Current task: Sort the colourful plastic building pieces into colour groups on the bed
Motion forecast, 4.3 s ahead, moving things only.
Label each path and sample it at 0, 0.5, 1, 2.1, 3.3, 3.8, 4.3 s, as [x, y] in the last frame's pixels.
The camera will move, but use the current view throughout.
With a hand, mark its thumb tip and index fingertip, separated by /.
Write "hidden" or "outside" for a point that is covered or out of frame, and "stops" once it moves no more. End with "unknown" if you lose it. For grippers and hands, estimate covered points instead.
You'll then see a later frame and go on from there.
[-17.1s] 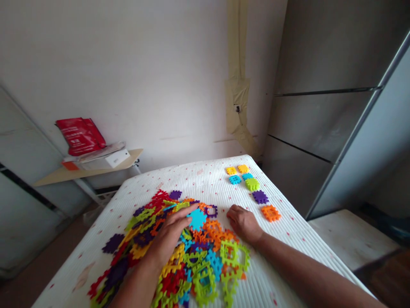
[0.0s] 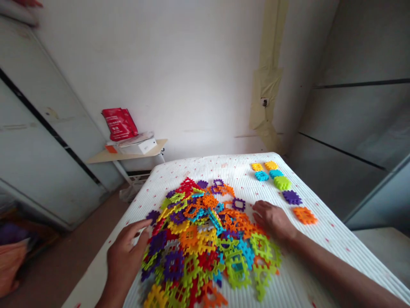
solid purple plastic piece: [202, 184] [202, 184] [205, 182] [233, 204] [292, 189] [293, 195] [290, 196]
left hand: [147, 229]/[149, 223] [197, 190]/[201, 182] [206, 188]/[203, 184] [231, 209]/[226, 192] [222, 228]/[209, 203] unknown
right hand: [255, 212]/[255, 217] [258, 214]/[257, 220] [258, 213]/[257, 218] [240, 220]/[239, 197] [289, 197]/[288, 186] [294, 200]/[293, 192] [292, 201]/[292, 193]

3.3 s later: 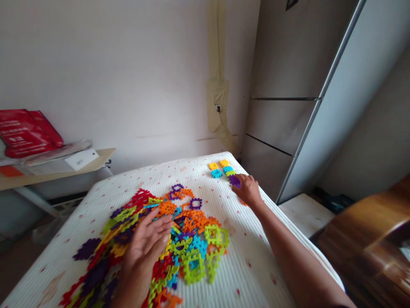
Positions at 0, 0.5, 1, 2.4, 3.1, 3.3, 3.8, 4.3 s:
pile of colourful plastic pieces: [160, 246] [160, 246] [160, 246] [150, 259] [148, 254] [150, 253] [150, 257] [150, 257]
right hand: [233, 187]/[233, 178] [239, 190]/[239, 183] [238, 191]/[239, 184] [201, 240]/[191, 226] [196, 227]/[190, 220] [198, 223]/[193, 217] [211, 207]/[209, 208] [213, 203]/[212, 203]

